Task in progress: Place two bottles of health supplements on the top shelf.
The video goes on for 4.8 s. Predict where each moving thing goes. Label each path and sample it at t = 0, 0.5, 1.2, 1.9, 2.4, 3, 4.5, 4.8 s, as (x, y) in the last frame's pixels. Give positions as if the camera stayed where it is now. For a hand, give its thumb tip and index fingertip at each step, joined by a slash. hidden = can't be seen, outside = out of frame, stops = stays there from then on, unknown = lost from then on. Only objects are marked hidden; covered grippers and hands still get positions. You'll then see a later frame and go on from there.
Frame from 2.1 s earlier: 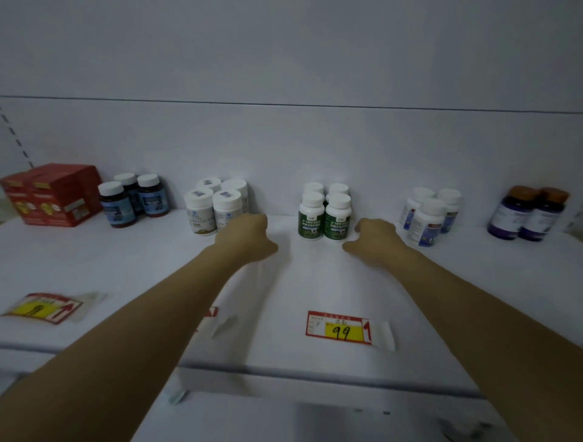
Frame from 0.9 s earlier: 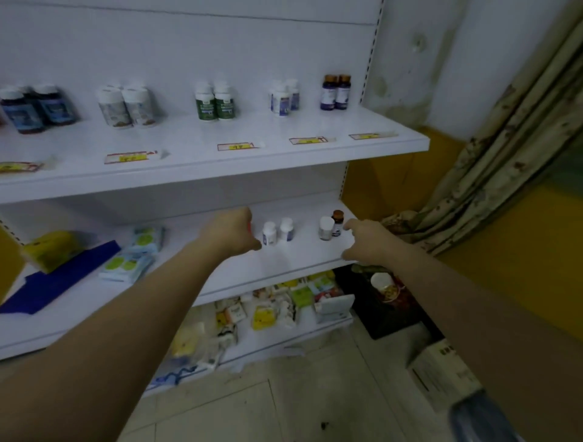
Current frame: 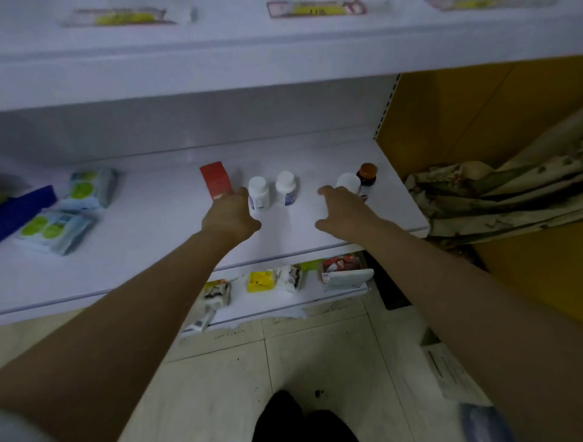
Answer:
white bottle with blue label: (259, 193) (264, 195) (243, 229) hidden hidden hidden outside outside
white bottle with blue label: (286, 189) (281, 190) (287, 216) hidden hidden hidden outside outside
left hand: (258, 225)/(245, 199) (258, 201)/(262, 173) (266, 212)/(249, 201) unknown
right hand: (316, 220)/(319, 189) (278, 192)/(276, 169) (271, 207)/(287, 190) unknown

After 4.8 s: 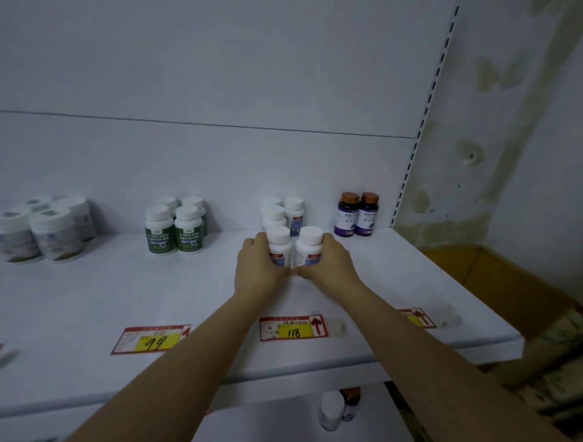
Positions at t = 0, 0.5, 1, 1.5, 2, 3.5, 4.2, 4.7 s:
white bottle with blue label: (279, 249) (281, 235) stops
white bottle with blue label: (309, 249) (301, 226) stops
white jar with gold-trimmed label: (331, 410) (331, 410) (331, 410) (331, 410) (331, 410) (331, 410) (335, 406) (342, 421)
purple bottle with copper cap: (350, 403) (350, 403) (350, 403) (350, 403) (350, 403) (350, 403) (349, 403) (373, 424)
left hand: (298, 267)/(276, 246) (290, 247)/(273, 231) (288, 252)/(268, 229) (286, 262)/(261, 249) (246, 329)/(229, 291) outside (346, 428)/(325, 380) (354, 424)/(334, 394)
right hand: (290, 270)/(312, 242) (284, 244)/(297, 229) (282, 241)/(304, 219) (310, 255)/(314, 247) (369, 318)/(364, 292) outside/(411, 428) (355, 403)/(339, 373) (370, 419)/(364, 398)

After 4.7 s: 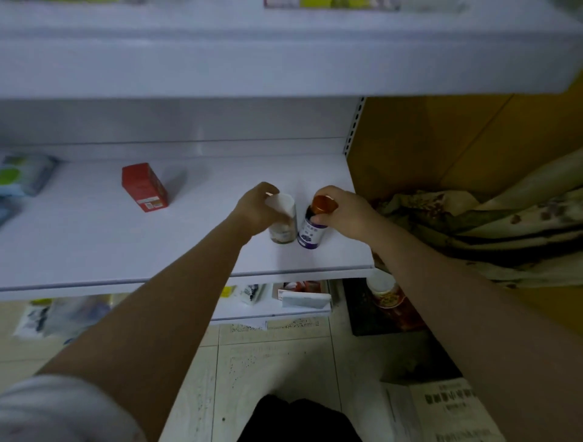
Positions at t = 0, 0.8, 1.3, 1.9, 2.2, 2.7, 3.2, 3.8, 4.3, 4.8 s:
white jar with gold-trimmed label: (282, 219) outside hidden hidden hidden hidden outside outside outside outside
purple bottle with copper cap: (315, 222) hidden hidden hidden hidden hidden outside outside outside outside

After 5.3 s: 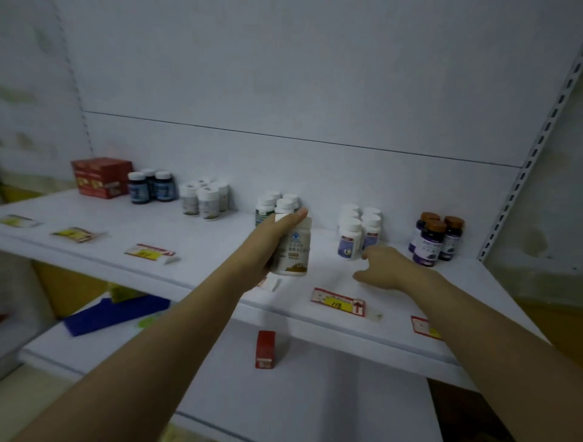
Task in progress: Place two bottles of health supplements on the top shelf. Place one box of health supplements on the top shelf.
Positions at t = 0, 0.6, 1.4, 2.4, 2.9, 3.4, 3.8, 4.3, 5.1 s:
white jar with gold-trimmed label: (291, 246) (82, 233) (170, 208) (177, 207) stops
left hand: (306, 212)/(310, 217) (98, 228)/(93, 205) (175, 211)/(173, 198) (153, 223)/(154, 211) (107, 243)/(126, 218) (56, 347)/(87, 302) (95, 405)/(124, 355) (172, 373)/(185, 339) (207, 359)/(212, 333)
right hand: (353, 273)/(362, 259) (183, 246)/(206, 232) (201, 224)/(221, 217) (197, 228)/(219, 222) (163, 257)/(188, 241) (135, 375)/(175, 349) (166, 432)/(201, 394) (221, 377)/(249, 360) (250, 350)/(264, 332)

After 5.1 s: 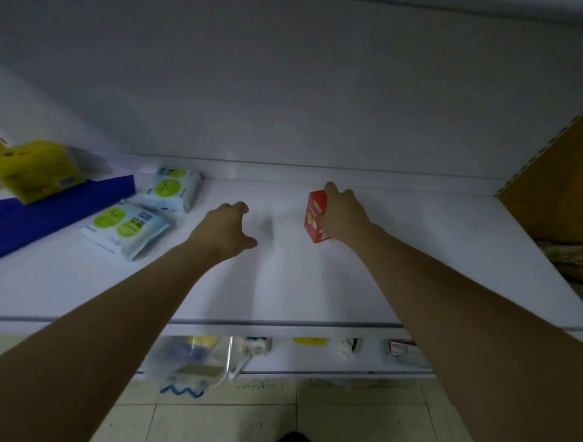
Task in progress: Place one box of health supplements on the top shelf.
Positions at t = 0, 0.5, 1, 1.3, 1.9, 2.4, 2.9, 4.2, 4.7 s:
red box with cartoon chick: (317, 216) (330, 238) hidden hidden hidden hidden hidden outside outside
left hand: (257, 242)/(246, 206) (233, 263)/(226, 209) (75, 393)/(81, 234) unknown
right hand: (317, 217)/(327, 188) (323, 227)/(337, 198) unknown

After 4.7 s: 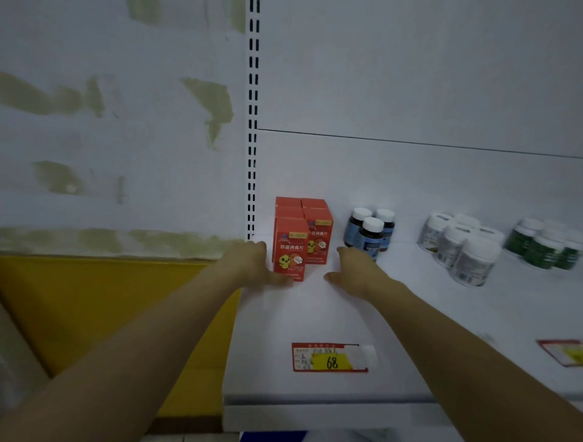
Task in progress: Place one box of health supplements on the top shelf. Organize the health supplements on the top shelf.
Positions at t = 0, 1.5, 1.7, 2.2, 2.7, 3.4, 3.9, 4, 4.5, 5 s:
left hand: (294, 279)/(264, 259) (339, 286)/(321, 274) (363, 282)/(345, 264) (371, 258)/(352, 249) (377, 261)/(360, 248) (451, 297)/(422, 273) (487, 292)/(438, 256) (487, 290)/(438, 255) (487, 282)/(447, 264) (485, 291)/(441, 268)
right hand: (324, 271)/(337, 252) (412, 287)/(421, 271) (424, 284)/(431, 268) (402, 255)/(403, 249) (392, 250)/(393, 244) (501, 308)/(498, 296) (517, 275)/(523, 264) (503, 271)/(505, 257) (485, 260)/(483, 254) (506, 270)/(506, 262)

